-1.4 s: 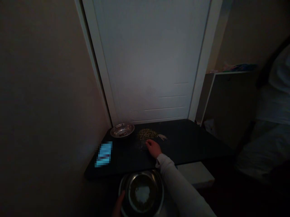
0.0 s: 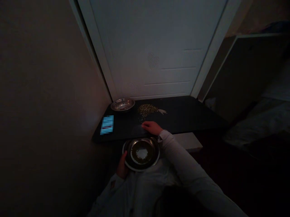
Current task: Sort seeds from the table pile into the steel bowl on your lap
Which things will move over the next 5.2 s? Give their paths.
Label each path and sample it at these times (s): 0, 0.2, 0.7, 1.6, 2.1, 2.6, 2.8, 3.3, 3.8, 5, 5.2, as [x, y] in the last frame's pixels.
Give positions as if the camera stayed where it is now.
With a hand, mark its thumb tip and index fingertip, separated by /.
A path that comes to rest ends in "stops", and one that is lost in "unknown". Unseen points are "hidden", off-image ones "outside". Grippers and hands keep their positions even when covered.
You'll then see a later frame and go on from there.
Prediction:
translucent plastic scraper: [137, 129] [137, 131] [149, 117] [144, 120] [142, 123] [140, 130] [139, 132] [146, 119] stops
right hand: [142, 127]/[141, 127] [142, 129]/[141, 130] [152, 116]/[151, 117] [149, 118]/[148, 118] [147, 121]/[146, 122] [144, 129]/[144, 129] [144, 130]/[144, 130] [150, 117]/[149, 118] stops

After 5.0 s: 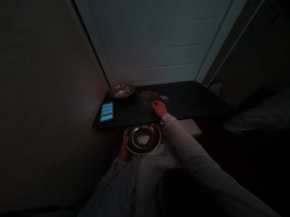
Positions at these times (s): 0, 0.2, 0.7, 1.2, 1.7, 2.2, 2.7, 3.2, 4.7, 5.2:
translucent plastic scraper: [148, 107] [148, 105] [147, 105] [146, 106] [144, 108] [144, 106] [144, 108] [141, 110] [168, 100] [152, 103]
left hand: [128, 137]/[130, 132] [128, 138]/[129, 133] [129, 139]/[129, 133] [128, 138]/[130, 134] [128, 137]/[132, 134] [128, 138]/[130, 134] [128, 138]/[130, 133] [130, 143]/[127, 138] [129, 144]/[126, 139] [126, 139]/[128, 134]
right hand: [153, 104]/[152, 106] [153, 103]/[151, 105] [152, 103]/[151, 105] [151, 103]/[150, 104] [149, 105]/[148, 106] [148, 103]/[148, 104] [149, 104]/[148, 105] [146, 111]/[146, 112] [171, 95]/[171, 96] [156, 101]/[155, 102]

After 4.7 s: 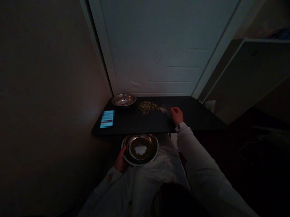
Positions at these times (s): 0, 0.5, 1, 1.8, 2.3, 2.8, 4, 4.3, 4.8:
translucent plastic scraper: [168, 113] [153, 115] [151, 115] [148, 116] [148, 117] [149, 118] [148, 119] [146, 120] [142, 127]
left hand: [127, 153]/[125, 148] [125, 148]/[127, 143] [126, 146]/[131, 144] [127, 146]/[131, 144] [127, 145]/[132, 144] [126, 146]/[129, 143] stops
right hand: [171, 109]/[170, 109] [157, 113]/[156, 113] [155, 114]/[155, 115] [152, 115]/[152, 116] [154, 115]/[153, 116] [155, 115]/[155, 117] [153, 117]/[153, 119] [151, 119]/[151, 120] [148, 126]/[147, 126]

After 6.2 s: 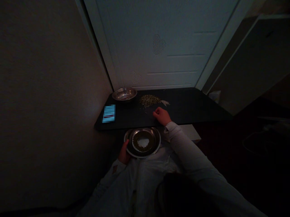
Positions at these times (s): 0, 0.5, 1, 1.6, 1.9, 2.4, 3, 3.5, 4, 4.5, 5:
translucent plastic scraper: [149, 113] [164, 107] [158, 100] [144, 108] [138, 112] [137, 117] [137, 121] [142, 116] [151, 117] [146, 117] [144, 119]
right hand: [154, 113]/[155, 114] [167, 106]/[168, 108] [162, 98]/[162, 99] [148, 107]/[148, 108] [143, 109]/[143, 109] [141, 114]/[141, 114] [142, 117]/[141, 118] [147, 112]/[146, 114] [155, 115]/[155, 117] [152, 114]/[152, 115] [149, 116]/[149, 117]

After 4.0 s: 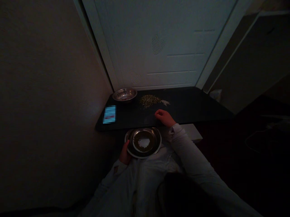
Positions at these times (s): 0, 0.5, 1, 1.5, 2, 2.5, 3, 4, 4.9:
translucent plastic scraper: [151, 117] [147, 117] [144, 120] [144, 120] [143, 119] [142, 120] [142, 120] [155, 103] [149, 106]
right hand: [155, 115]/[155, 117] [152, 114]/[152, 115] [149, 116]/[149, 117] [149, 116]/[149, 117] [148, 115]/[148, 117] [147, 117]/[147, 118] [147, 116]/[147, 118] [159, 101]/[158, 99] [154, 106]/[153, 104]

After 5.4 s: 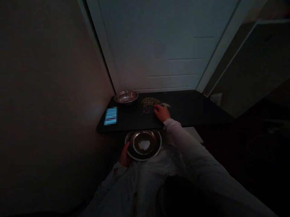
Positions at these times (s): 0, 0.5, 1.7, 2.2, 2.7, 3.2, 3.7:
translucent plastic scraper: [150, 110] [148, 111] [141, 113] [138, 118] [139, 124] [155, 111] [157, 113]
right hand: [155, 110]/[154, 107] [154, 111]/[152, 109] [146, 113]/[144, 111] [143, 117]/[141, 116] [145, 123]/[142, 122] [159, 111]/[157, 110] [162, 112]/[160, 113]

